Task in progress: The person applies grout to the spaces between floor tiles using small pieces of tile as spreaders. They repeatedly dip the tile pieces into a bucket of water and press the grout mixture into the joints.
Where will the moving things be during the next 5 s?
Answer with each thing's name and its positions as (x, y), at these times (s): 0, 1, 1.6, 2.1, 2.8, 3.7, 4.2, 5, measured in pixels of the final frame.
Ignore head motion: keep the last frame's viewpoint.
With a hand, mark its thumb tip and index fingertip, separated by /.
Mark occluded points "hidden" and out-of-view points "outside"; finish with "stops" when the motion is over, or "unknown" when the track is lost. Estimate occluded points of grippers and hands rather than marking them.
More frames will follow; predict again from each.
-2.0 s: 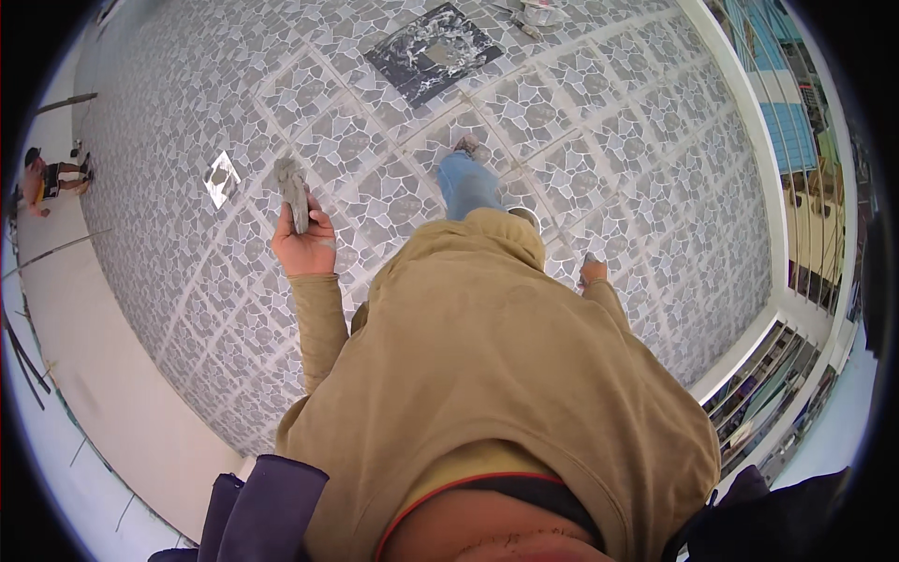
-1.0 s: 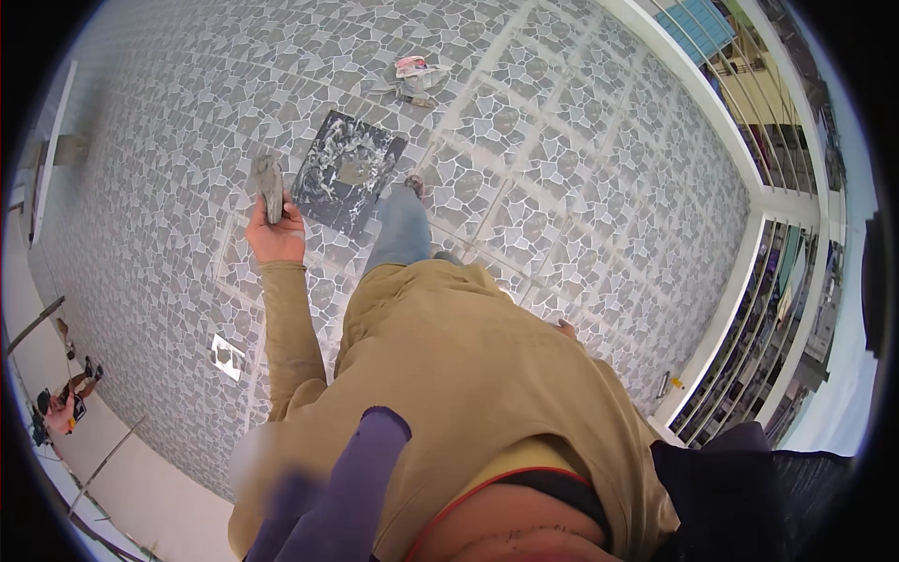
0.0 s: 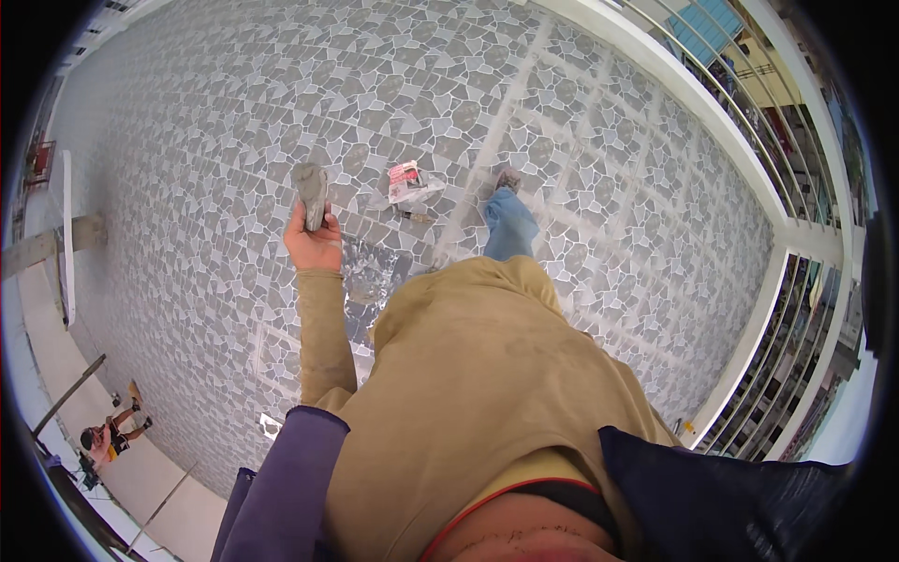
flat tile piece with a lump of grout: (312, 194) outside outside outside (407, 35) (407, 22) (406, 24) (408, 13)
dark rectangular grout spreader: hidden (538, 175) (486, 67) (426, 4) (432, 63) (408, 33) (411, 30) (422, 24)
left hand: (289, 213)/(298, 201) outside outside outside (400, 34)/(411, 38) (401, 29)/(409, 20) (400, 27)/(409, 20) (401, 10)/(410, 13)
right hand: (566, 335)/(559, 318) (532, 167)/(532, 169) (482, 63)/(486, 69) (427, 1)/(432, 9) (434, 61)/(436, 65) (412, 33)/(410, 35) (417, 31)/(414, 30) (421, 31)/(423, 20)

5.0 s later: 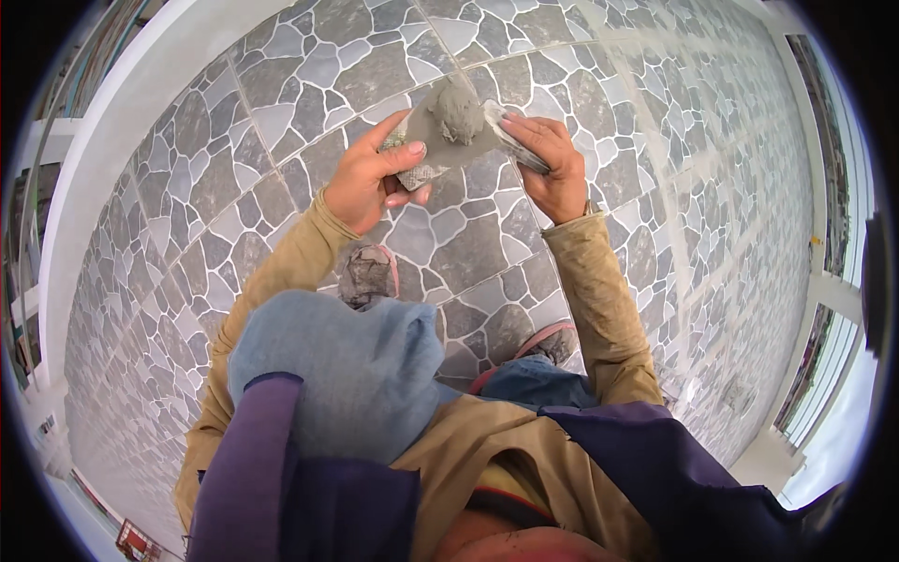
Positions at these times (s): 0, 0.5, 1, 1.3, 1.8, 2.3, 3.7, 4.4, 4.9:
flat tile piece with a lump of grout: (441, 133) (397, 159) (387, 169) (361, 167) (372, 180) (379, 226) (374, 229) (383, 222) (346, 222)
dark rectangular grout spreader: (514, 138) (533, 132) (447, 171) (497, 76) (477, 111) (497, 124) (520, 107) (486, 102) (512, 89)
left hand: (420, 146)/(428, 119) (376, 147)/(389, 147) (371, 140)/(384, 146) (340, 148)/(356, 150) (348, 165)/(365, 166) (357, 212)/(375, 211) (353, 217)/(373, 215) (359, 206)/(382, 204) (316, 210)/(338, 206)
right hand: (525, 159)/(513, 122) (534, 150)/(530, 129) (493, 181)/(445, 165) (508, 91)/(492, 71) (501, 123)/(475, 96) (517, 143)/(495, 114) (546, 111)/(514, 95) (520, 112)/(479, 98) (539, 94)/(512, 84)

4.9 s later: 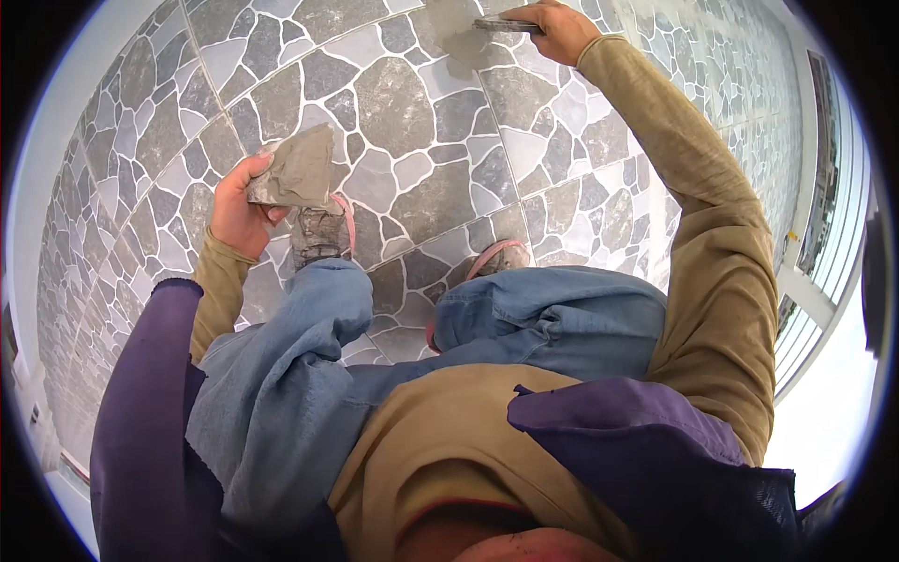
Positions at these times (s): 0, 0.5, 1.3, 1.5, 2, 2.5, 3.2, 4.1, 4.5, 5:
flat tile piece with a lump of grout: (296, 170) (268, 100) (331, 73) (367, 72) (355, 73) (342, 80) (379, 68) (374, 69) (334, 81) (373, 79)
dark rectangular grout spreader: (506, 25) (470, 56) (502, 56) (496, 51) (497, 63) (499, 78) (503, 130) (500, 104) (509, 114) (503, 96)
left hand: (262, 158)/(288, 152) (223, 79)/(253, 80) (296, 58)/(318, 46) (331, 62)/(353, 51) (321, 64)/(342, 54) (304, 74)/(324, 61) (347, 52)/(365, 47) (358, 38)/(378, 32) (305, 70)/(320, 62) (346, 61)/(362, 56)
right hand: (537, 35)/(506, 20) (487, 66)/(471, 59) (535, 61)/(502, 48) (531, 65)/(500, 45) (488, 31)/(458, 23) (532, 93)/(492, 85) (531, 143)/(501, 130) (532, 115)/(497, 107) (553, 130)/(517, 120) (523, 101)/(492, 85)

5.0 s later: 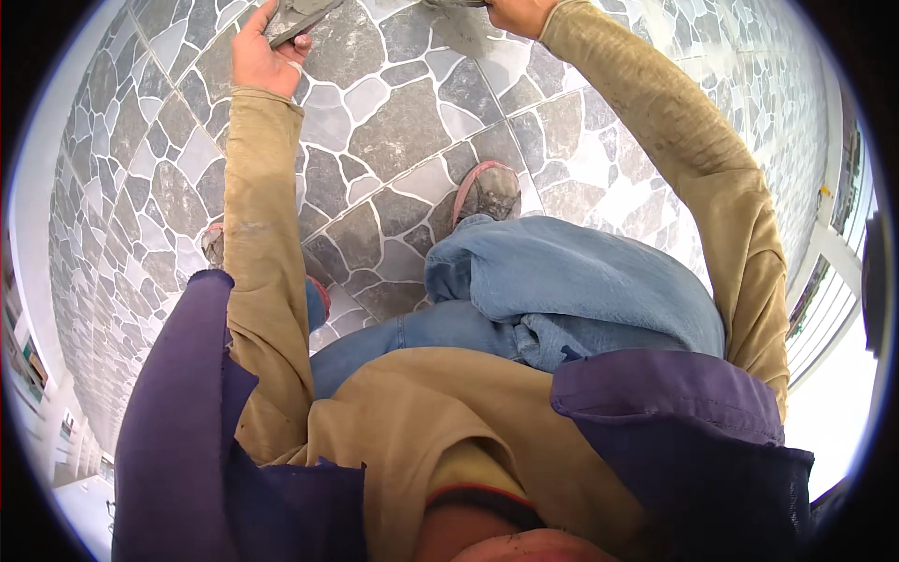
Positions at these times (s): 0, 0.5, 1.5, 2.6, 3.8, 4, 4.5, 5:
flat tile piece with a lump of grout: (302, 17) (293, 13) (308, 3) outside outside outside (384, 4) (307, 14)
dark rectangular grout spreader: (457, 3) (508, 75) (454, 16) (492, 71) (525, 135) (511, 91) (540, 49) (445, 8)
left hand: (267, 7)/outside (265, 1)/outside outside outside outside outside outside (274, 32)/(297, 10)
right hand: (481, 4)/outside (524, 98)/(503, 87) (497, 36)/(469, 17) (530, 97)/(487, 77) (549, 159)/(519, 133) (537, 117)/(506, 86) (570, 71)/(543, 39) (489, 6)/outside

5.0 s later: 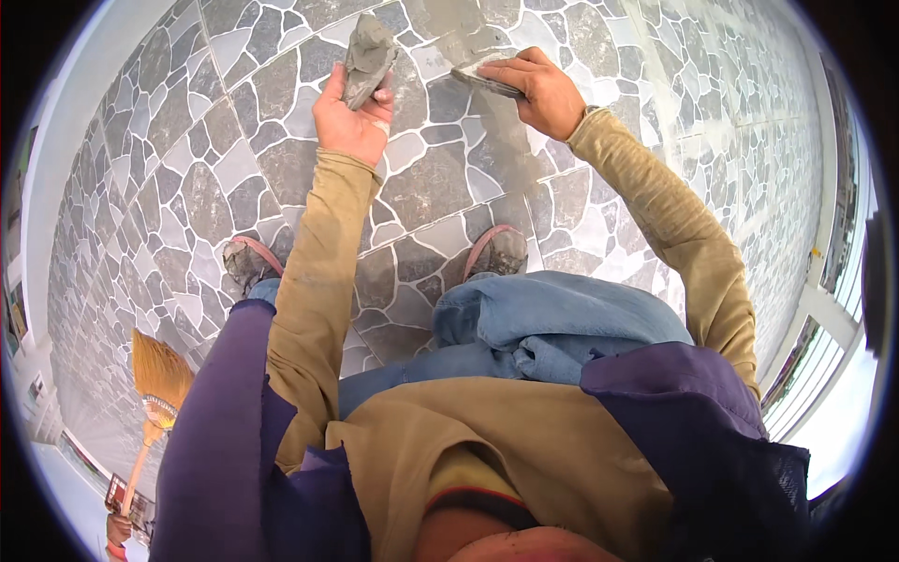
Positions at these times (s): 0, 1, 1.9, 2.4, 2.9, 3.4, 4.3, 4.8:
flat tile piece with a lump of grout: (368, 60) (388, 15) (509, 58) (514, 107) (463, 61) (444, 65) (427, 45) (407, 26)
dark rectangular grout spreader: (486, 80) (537, 191) (624, 131) (604, 129) (679, 163) (662, 158) (613, 167) (615, 191)
left hand: (336, 69)/(360, 54) outside (472, 35)/(485, 37) (515, 73)/(516, 81) (449, 28)/(463, 34) (424, 32)/(440, 38) (404, 18)/(422, 20) (376, 6)/(395, 12)
right hand: (522, 83)/(483, 59) (559, 214)/(533, 193) (630, 144)/(622, 133) (619, 159)/(600, 125) (669, 173)/(669, 161) (673, 183)/(666, 156) (625, 186)/(622, 157) (629, 214)/(620, 187)

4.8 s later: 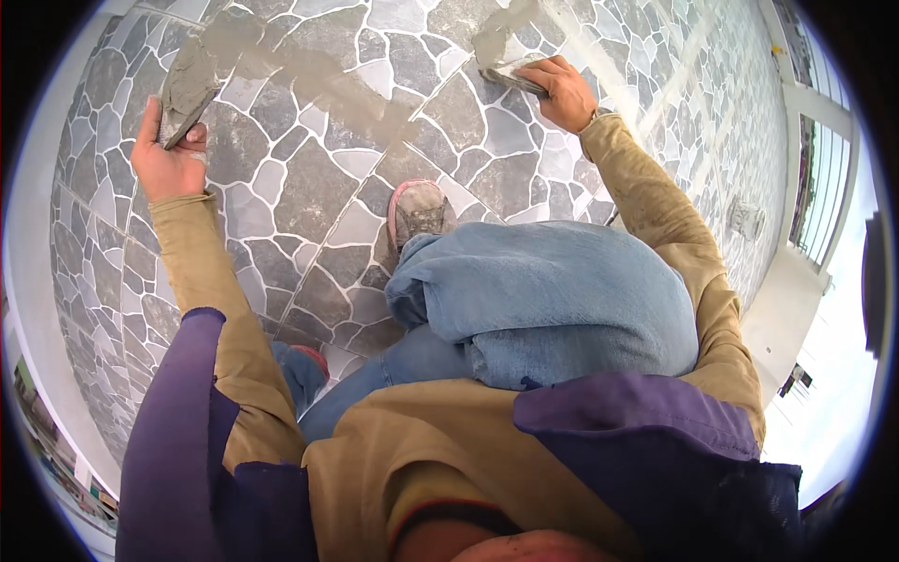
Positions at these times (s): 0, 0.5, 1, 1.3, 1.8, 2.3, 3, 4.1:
dark rectangular grout spreader: (514, 77) (522, 17) (526, 29) (540, 4) (497, 59) (492, 59) (451, 92) (437, 91)
left hand: (152, 104)/(169, 94) (149, 113)/(164, 100) (146, 111)/(165, 96) (154, 112)/(172, 96) (158, 86)/(176, 75) (150, 105)/(168, 89) (148, 92)/(170, 71) (141, 103)/(159, 78)
right hand: (544, 92)/(516, 70) (540, 35)/(524, 10) (546, 43)/(533, 23) (559, 9)/(552, 2) (527, 70)/(497, 49) (524, 82)/(489, 54) (466, 111)/(454, 88) (452, 117)/(451, 86)

